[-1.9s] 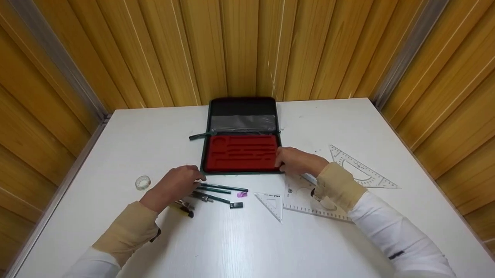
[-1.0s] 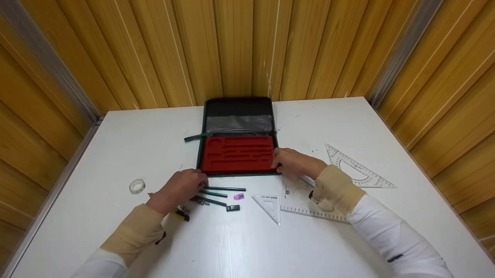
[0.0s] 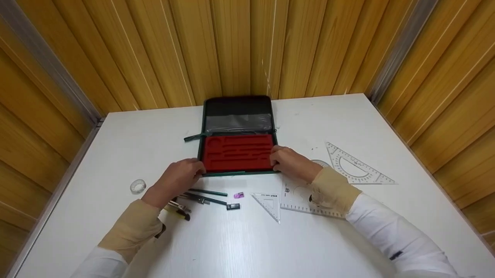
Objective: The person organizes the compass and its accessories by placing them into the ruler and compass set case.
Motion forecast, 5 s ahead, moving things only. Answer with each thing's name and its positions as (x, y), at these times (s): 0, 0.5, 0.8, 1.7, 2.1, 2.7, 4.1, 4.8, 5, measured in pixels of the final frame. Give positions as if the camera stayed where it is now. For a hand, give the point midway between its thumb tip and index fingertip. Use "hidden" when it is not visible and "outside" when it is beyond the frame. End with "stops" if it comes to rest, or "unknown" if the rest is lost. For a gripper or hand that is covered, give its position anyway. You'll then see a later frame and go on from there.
green pencil: (216, 174) (223, 158) (233, 158) (239, 161) stops
left hand: (206, 178) (215, 163) (226, 160) (233, 162) (231, 159) (226, 158) (192, 190) stops

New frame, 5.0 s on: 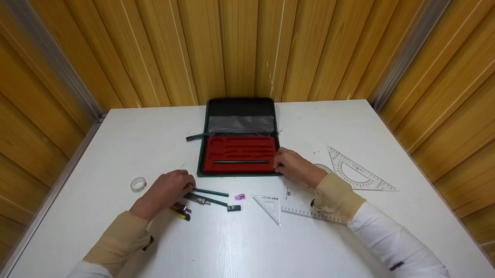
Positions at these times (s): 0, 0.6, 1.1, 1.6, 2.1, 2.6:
green pencil: (202, 191) (202, 190) (201, 187) (204, 170) (216, 155) (238, 150)
left hand: (196, 191) (196, 191) (197, 190) (196, 177) (207, 159) (233, 151)

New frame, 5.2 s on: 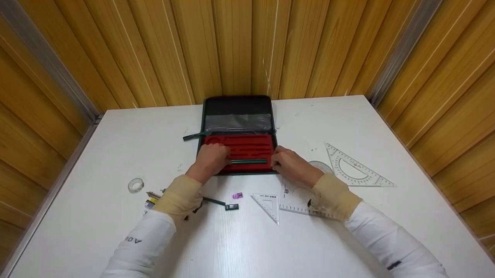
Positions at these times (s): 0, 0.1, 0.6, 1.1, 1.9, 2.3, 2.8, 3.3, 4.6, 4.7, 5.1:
green pencil: (205, 198) (205, 198) (205, 198) (205, 198) (198, 197) (198, 197) (199, 194) (202, 180) (228, 150) (230, 150) (233, 150)
left hand: (232, 162) (231, 160) (215, 157) (211, 185) (216, 201) (216, 199) (219, 195) (223, 182) (249, 150) (250, 150) (254, 152)

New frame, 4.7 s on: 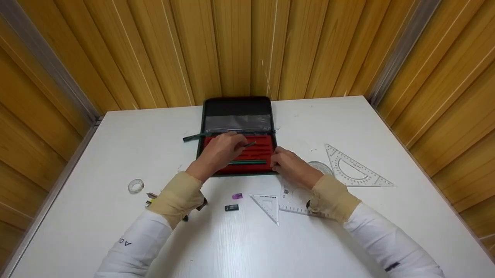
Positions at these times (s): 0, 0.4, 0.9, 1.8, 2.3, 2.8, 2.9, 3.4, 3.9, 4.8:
green pencil: (230, 151) (232, 151) (235, 157) (238, 162) stops
left hand: (250, 151) (253, 152) (257, 160) (260, 166) (258, 166) (254, 164) (251, 162) (229, 165) (198, 165) (139, 178)

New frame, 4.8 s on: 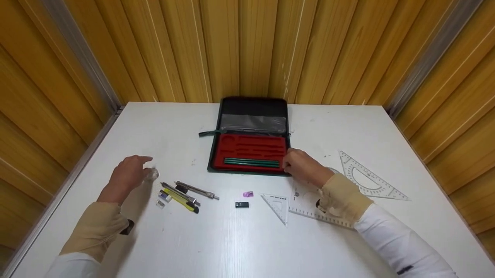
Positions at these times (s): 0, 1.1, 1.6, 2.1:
small clear tape roll: (151, 174) (155, 169) (167, 159) (197, 144)
left hand: (155, 167) (163, 175) (176, 162) (205, 147)

